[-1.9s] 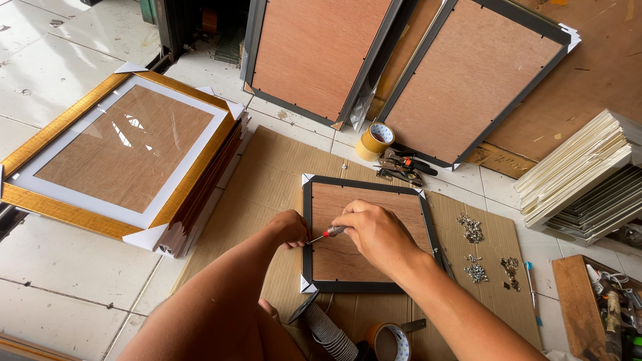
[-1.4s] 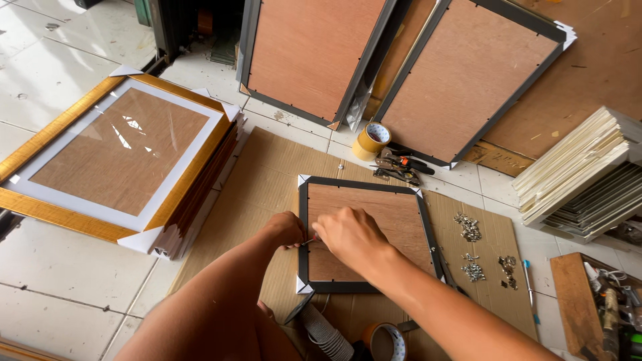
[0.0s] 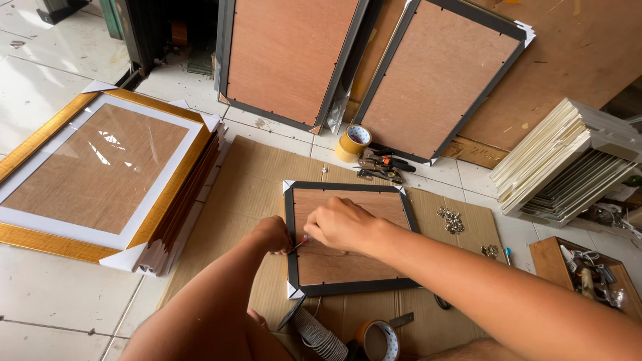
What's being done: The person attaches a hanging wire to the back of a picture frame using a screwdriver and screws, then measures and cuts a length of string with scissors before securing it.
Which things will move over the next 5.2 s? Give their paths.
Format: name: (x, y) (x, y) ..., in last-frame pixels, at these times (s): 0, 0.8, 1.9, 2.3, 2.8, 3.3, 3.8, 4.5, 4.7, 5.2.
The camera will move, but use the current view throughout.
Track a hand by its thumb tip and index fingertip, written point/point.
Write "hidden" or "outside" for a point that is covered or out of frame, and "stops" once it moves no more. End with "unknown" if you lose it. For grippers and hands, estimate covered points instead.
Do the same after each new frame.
left hand: (286, 253)/(290, 247) (285, 257)/(286, 253) (287, 256)/(279, 259) (292, 255)/(281, 259) (291, 257)/(281, 257) (295, 255)/(279, 261) (293, 255)/(281, 260) (285, 259)/(286, 258) (285, 262)/(287, 265) (296, 261)/(286, 256)
right hand: (309, 226)/(329, 239) (321, 230)/(307, 235) (304, 223)/(321, 224) (321, 244)/(311, 245) (299, 244)/(304, 243) (305, 237)/(317, 242) (301, 234)/(314, 241) (334, 229)/(311, 226) (313, 241)/(314, 245) (323, 228)/(311, 238)

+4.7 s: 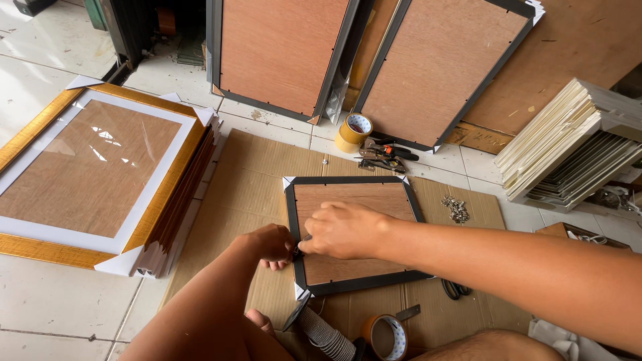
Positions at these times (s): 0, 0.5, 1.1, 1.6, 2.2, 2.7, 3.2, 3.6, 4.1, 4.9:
red-handled screwdriver: (305, 239) (306, 240) (314, 239) (314, 238) hidden hidden (303, 255) (316, 242) (313, 242) (319, 234)
right hand: (315, 241)/(316, 245) (325, 227)/(313, 238) (319, 230)/(310, 228) (334, 225)/(313, 230) (313, 239)/(307, 248) (308, 242)/(292, 243) (316, 248)/(302, 252) (334, 238)/(312, 248) (328, 241)/(311, 249) (318, 226)/(327, 223)

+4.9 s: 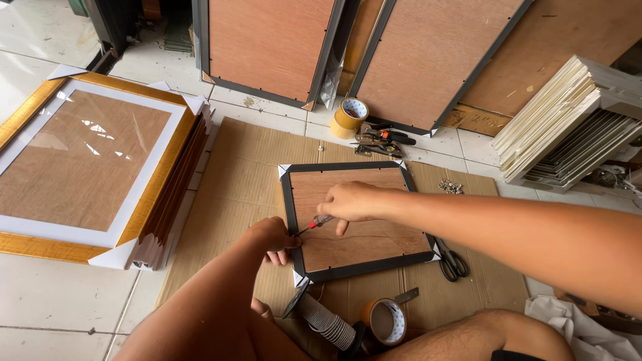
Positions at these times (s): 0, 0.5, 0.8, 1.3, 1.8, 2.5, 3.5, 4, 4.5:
red-handled screwdriver: (318, 222) (309, 227) (310, 228) (312, 229) (315, 229) (393, 309) (443, 336) stops
spool of white string: (326, 320) (326, 320) (326, 320) (326, 320) (326, 320) (345, 334) (347, 314) (356, 273) (347, 312)
length of white string: hidden hidden hidden hidden hidden hidden (377, 291) (371, 291) (409, 305)
left hand: (295, 246)/(286, 255) (296, 247)/(290, 258) (297, 246)/(289, 258) (297, 245)/(290, 257) (296, 246)/(288, 260) (314, 335)/(327, 308) (345, 335)/(336, 302) (357, 277)/(355, 280) (410, 348)/(411, 315)
right hand: (316, 213)/(325, 210) (308, 218)/(313, 222) (316, 222)/(292, 240) (318, 223)/(314, 232) (313, 239)/(317, 221) (397, 298)/(381, 293) (456, 255)/(437, 261) (385, 307)/(384, 261) (424, 291)/(410, 299)

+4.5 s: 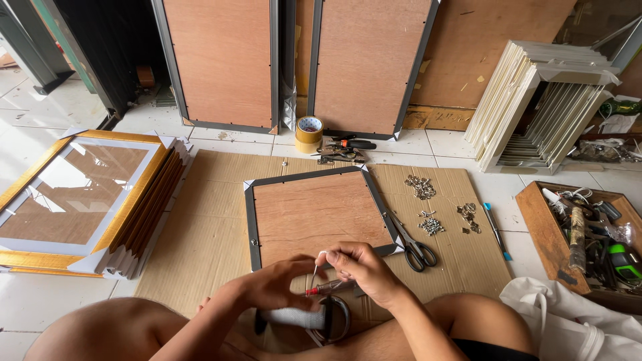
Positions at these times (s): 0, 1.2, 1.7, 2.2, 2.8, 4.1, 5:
black-handled scissors: (411, 246) (411, 246) (411, 246) (411, 246) (407, 245) (291, 259) (315, 244)
length of white string: (316, 271) (318, 220) (348, 218) (346, 196) (309, 243) (278, 231) (271, 276)
left hand: (316, 310)/(326, 283) (243, 226)/(246, 230) (304, 234)/(306, 218) (300, 225)/(299, 242) (291, 223)/(299, 219) (271, 222)/(276, 226) (287, 231)/(291, 233)
right hand: (327, 256)/(319, 266) (394, 199)/(393, 208) (309, 247)/(309, 247) (414, 163)/(409, 168) (414, 246)/(416, 245) (313, 245)/(270, 281) (320, 233)/(305, 256)

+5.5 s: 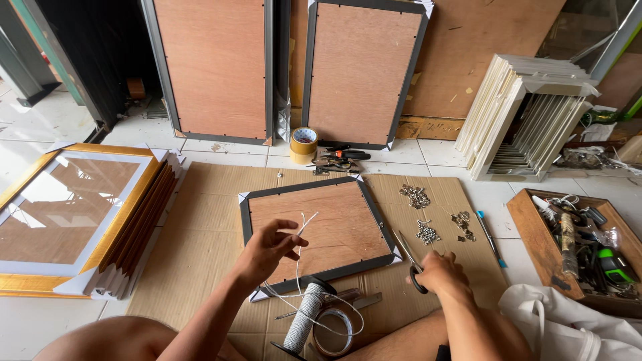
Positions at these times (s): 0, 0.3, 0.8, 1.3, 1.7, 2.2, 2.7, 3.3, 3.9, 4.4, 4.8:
length of white string: (299, 271) (298, 278) (298, 279) (276, 272) (257, 298) (248, 297) (245, 290) (245, 292) (264, 239) (314, 253) (308, 245)
left hand: (298, 237)/(298, 228) (307, 252)/(311, 256) (313, 248)/(312, 257) (248, 254)/(252, 256) (249, 261)/(247, 263) (245, 260)/(245, 258) (243, 261)/(250, 256) (240, 262)/(247, 258) (241, 219)/(246, 220) (306, 255)/(303, 242) (300, 248)/(297, 236)
right hand: (415, 279)/(423, 267) (411, 292)/(409, 280) (320, 241)/(314, 236) (284, 244)/(287, 233) (262, 259)/(262, 258) (260, 265)/(255, 262) (258, 255)/(254, 259) (252, 258)/(253, 260) (276, 242)/(271, 241) (332, 248)/(331, 240) (313, 250)/(318, 235)

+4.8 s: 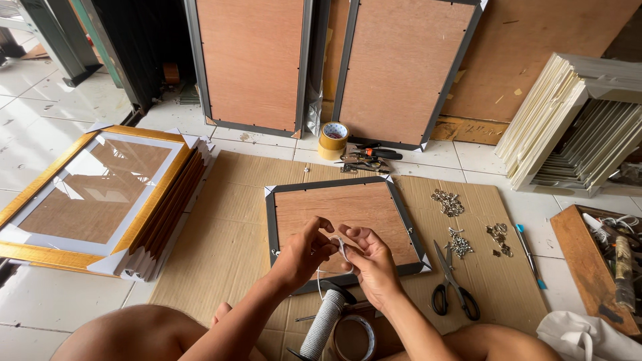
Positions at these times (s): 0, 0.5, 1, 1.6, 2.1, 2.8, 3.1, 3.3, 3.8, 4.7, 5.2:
length of white string: (339, 247) (356, 229) (340, 254) (335, 220) (361, 223) (347, 247) (350, 237) (350, 235) (385, 240) (384, 257) (383, 258)
small black picture frame: (341, 232) (339, 232) (343, 233) (330, 224) (331, 227) (337, 230) (337, 230) (337, 230) (332, 229) (329, 234) (329, 234)
left hand: (331, 249)/(329, 236) (335, 251)/(333, 240) (330, 254)/(322, 260) (266, 230)/(267, 231) (284, 245)/(284, 237) (419, 240)/(422, 246) (423, 224)/(425, 228) (425, 228)/(428, 229) (384, 265)/(363, 232) (399, 227)/(397, 229) (401, 235)/(398, 234)
right hand: (343, 252)/(350, 236) (388, 220)/(405, 214) (324, 253)/(336, 259) (397, 213)/(392, 224) (434, 203)/(434, 197) (429, 220)/(433, 211) (438, 214)/(444, 209) (431, 219)/(438, 214) (438, 231)/(453, 230) (413, 245)/(418, 243) (413, 246)/(415, 254)

